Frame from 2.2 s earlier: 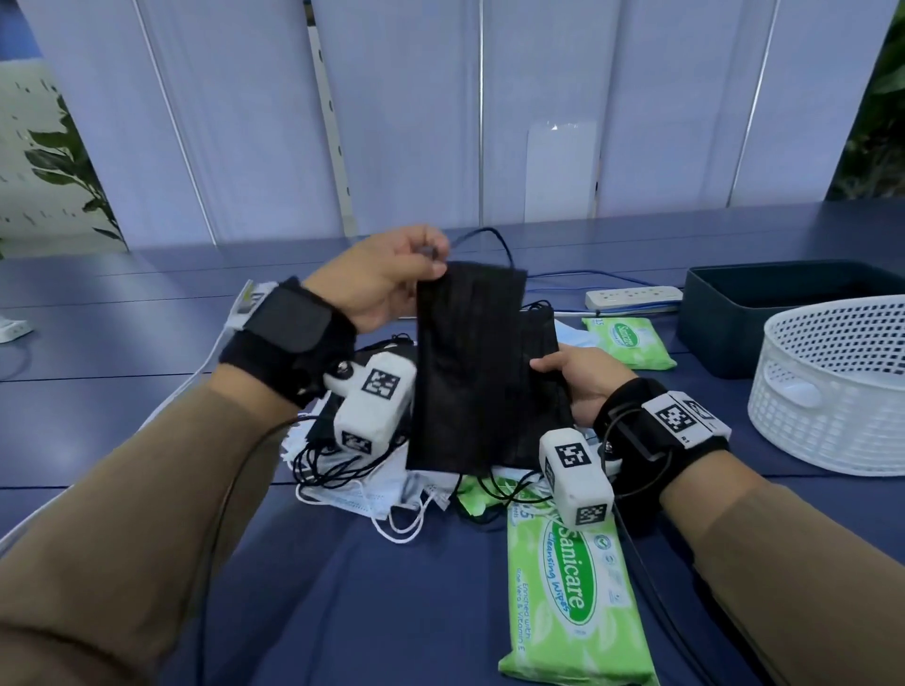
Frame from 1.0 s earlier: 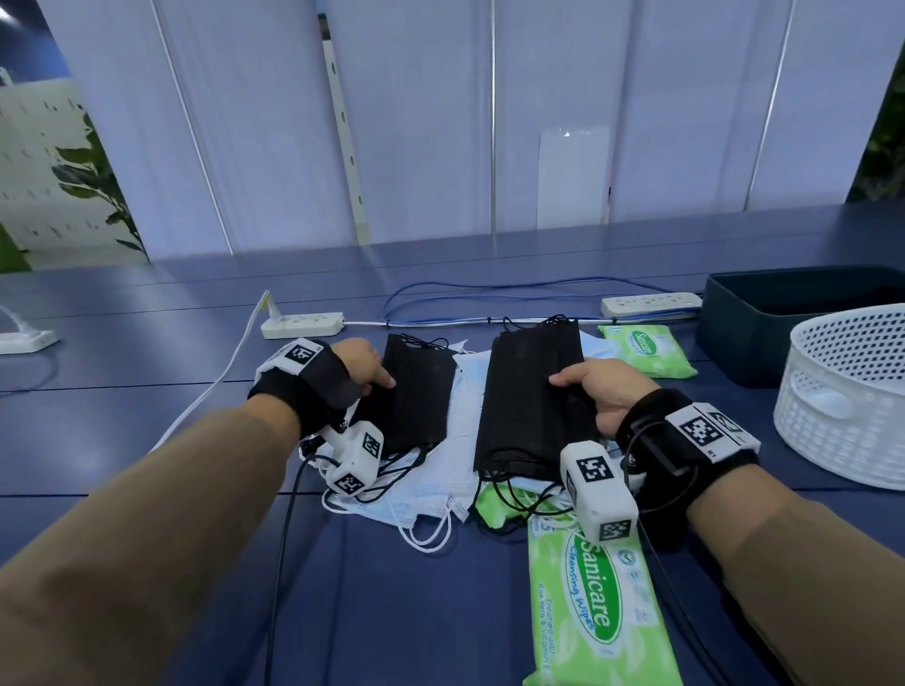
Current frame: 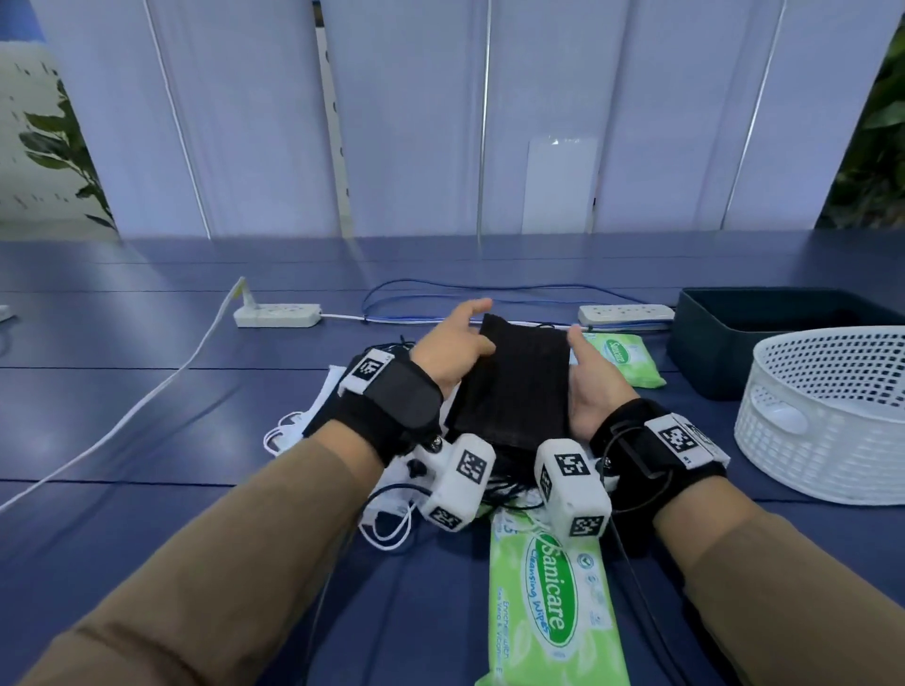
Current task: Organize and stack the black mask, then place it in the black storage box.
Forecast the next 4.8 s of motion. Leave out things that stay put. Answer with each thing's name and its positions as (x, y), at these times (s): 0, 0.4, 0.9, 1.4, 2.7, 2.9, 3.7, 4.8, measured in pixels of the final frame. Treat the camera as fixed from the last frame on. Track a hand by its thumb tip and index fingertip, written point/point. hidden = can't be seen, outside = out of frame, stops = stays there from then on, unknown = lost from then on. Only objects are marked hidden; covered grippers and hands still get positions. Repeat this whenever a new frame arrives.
stack of black masks: (516, 388) (510, 395) (507, 397) (508, 395) (507, 397) (508, 397) (508, 398) (513, 324)
black face mask: hidden (375, 394) (382, 372) (373, 370) (374, 382) (378, 376) (445, 313) hidden
left hand: (487, 353)/(494, 310) (367, 367)/(358, 369) (375, 373)/(374, 365) (357, 353)/(348, 350) (374, 383)/(352, 383) (380, 387)/(344, 385) (455, 303)/(464, 297) (510, 315)/(509, 268)
right hand: (564, 334)/(511, 358) (526, 381)/(515, 378) (526, 381)/(517, 382) (525, 383)/(516, 385) (523, 372)/(512, 373) (524, 373)/(516, 379) (524, 375)/(516, 380) (521, 302)/(525, 265)

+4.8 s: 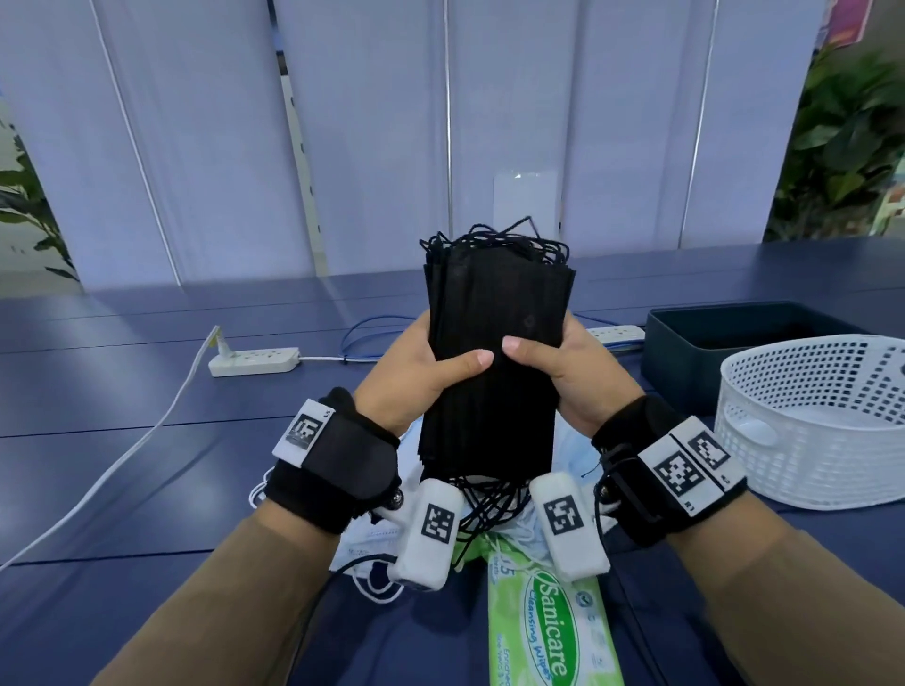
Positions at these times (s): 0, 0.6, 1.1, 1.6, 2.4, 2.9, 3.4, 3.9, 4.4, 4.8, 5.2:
stack of black masks: (493, 361) (513, 400) (521, 415) (515, 425) (500, 393) (501, 314) (517, 301) (545, 336) (555, 316) (630, 246) (772, 264)
left hand: (490, 354)/(485, 307) (529, 366)/(516, 306) (526, 377)/(526, 332) (516, 391)/(522, 358) (489, 256)/(511, 245) (460, 164)/(464, 185) (534, 308)/(510, 265) (519, 369)/(536, 352) (510, 332)/(528, 322) (559, 261)/(567, 272) (705, 280)/(715, 262)
right hand: (499, 340)/(500, 303) (522, 310)/(510, 287) (582, 272)/(591, 274) (566, 284)/(569, 291) (498, 221)/(460, 175) (541, 147)/(526, 110) (556, 157)/(540, 114) (605, 232)/(591, 225) (567, 279)/(563, 264) (659, 217)/(669, 206) (789, 241)/(802, 218)

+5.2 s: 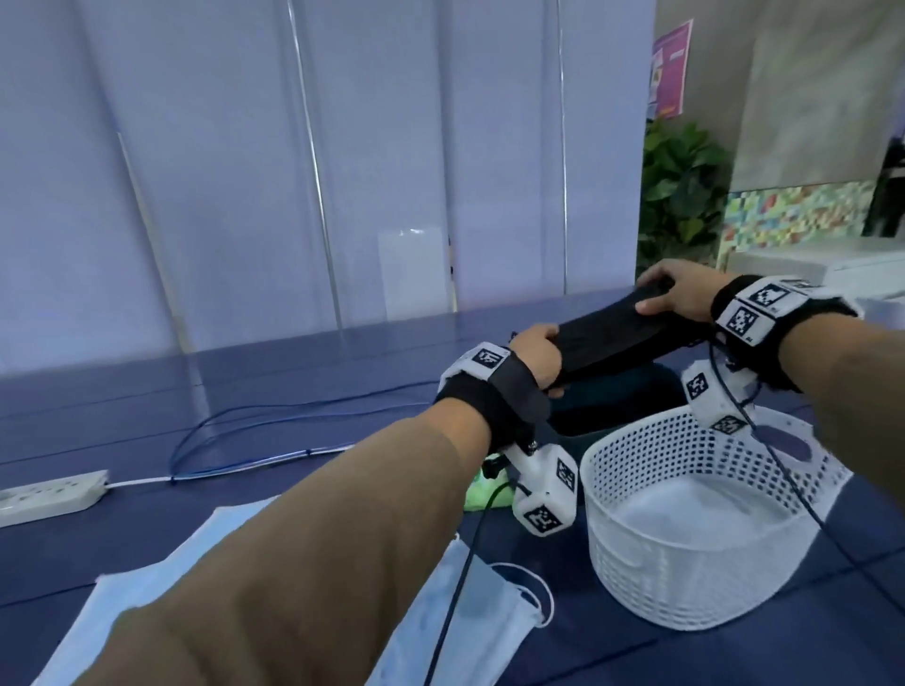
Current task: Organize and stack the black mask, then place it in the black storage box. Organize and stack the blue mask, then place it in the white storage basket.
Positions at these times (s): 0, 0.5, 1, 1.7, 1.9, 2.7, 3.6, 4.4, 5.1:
stack of black masks: (619, 337) (604, 401) (603, 412) (596, 414) (594, 414) hidden hidden hidden hidden
stack of blue masks: (385, 604) (385, 604) (385, 604) (385, 604) (385, 604) (335, 541) (281, 451) (356, 525) (298, 496)
left hand: (560, 357)/(570, 334) (576, 439)/(554, 412) (567, 415)/(556, 399) unknown
right hand: (634, 309)/(643, 284) (640, 402)/(629, 362) (639, 387)/(638, 369) unknown

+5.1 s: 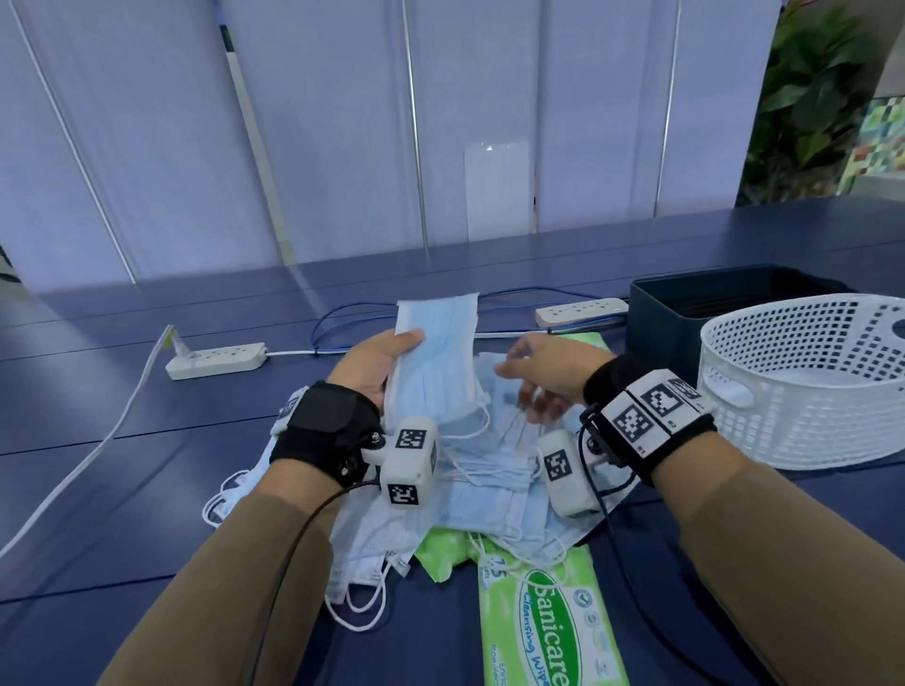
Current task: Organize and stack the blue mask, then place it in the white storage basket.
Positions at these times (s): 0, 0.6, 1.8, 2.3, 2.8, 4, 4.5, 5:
stack of blue masks: (434, 361) (481, 386) (416, 303) (478, 400) (456, 359) (487, 369) (476, 336) (484, 354)
left hand: (425, 336)/(434, 339) (464, 379)/(477, 373) (393, 298)/(407, 298) (476, 380)/(465, 383) (437, 329)/(437, 318) (466, 284)/(396, 210) (433, 248)/(419, 218) (464, 292)/(404, 210)
right hand: (494, 365)/(506, 366) (501, 379)/(493, 362) (518, 359)/(528, 388) (510, 381)/(530, 407) (525, 383)/(527, 391) (502, 291)/(515, 183) (493, 311)/(496, 227) (489, 323)/(491, 263)

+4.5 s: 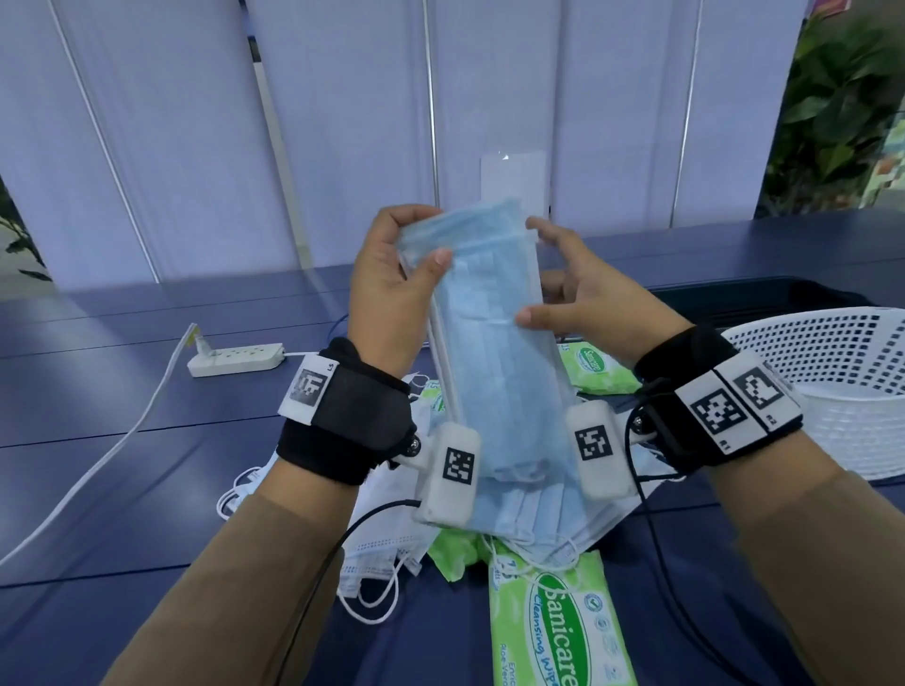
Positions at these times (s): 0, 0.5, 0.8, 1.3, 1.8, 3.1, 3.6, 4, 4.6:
stack of blue masks: (492, 339) (499, 358) (506, 367) (518, 342) (509, 345) (517, 359) (373, 248) (417, 276) (495, 369)
left hand: (453, 253)/(441, 223) (481, 296)/(424, 216) (486, 307)/(492, 242) (524, 336)/(503, 285) (493, 321)/(502, 300) (542, 359)/(542, 335) (377, 261)/(388, 251) (416, 295)/(424, 277) (469, 375)/(482, 375)
right hand: (510, 315)/(514, 233) (505, 328)/(508, 269) (519, 310)/(488, 249) (546, 261)/(524, 223) (527, 290)/(512, 242) (546, 269)/(531, 251) (535, 350)/(537, 351) (529, 395)/(545, 396) (541, 369)/(552, 377)

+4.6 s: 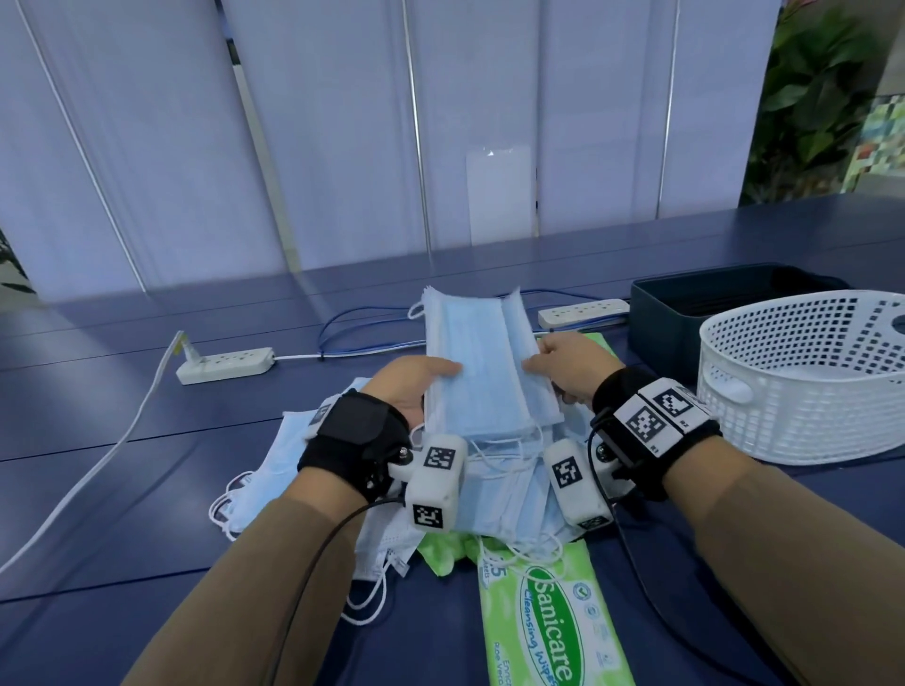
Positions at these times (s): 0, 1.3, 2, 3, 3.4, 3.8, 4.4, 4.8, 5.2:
stack of blue masks: (484, 365) (478, 390) (443, 305) (471, 392) (392, 276) (415, 307) (459, 305) (488, 347) (490, 352)
left hand: (458, 372)/(471, 372) (474, 384)/(478, 385) (436, 308)/(450, 297) (459, 381)/(469, 376) (398, 280)/(426, 283) (407, 303)/(426, 295) (449, 304)/(448, 270) (478, 298)/(479, 274) (493, 315)/(464, 269)
right hand: (529, 364)/(541, 371) (532, 388)/(556, 398) (549, 353)/(518, 335) (532, 384)/(556, 404) (532, 394)/(567, 403) (536, 381)/(537, 381) (511, 295)/(495, 292) (489, 309)/(500, 256) (499, 296)/(511, 219)

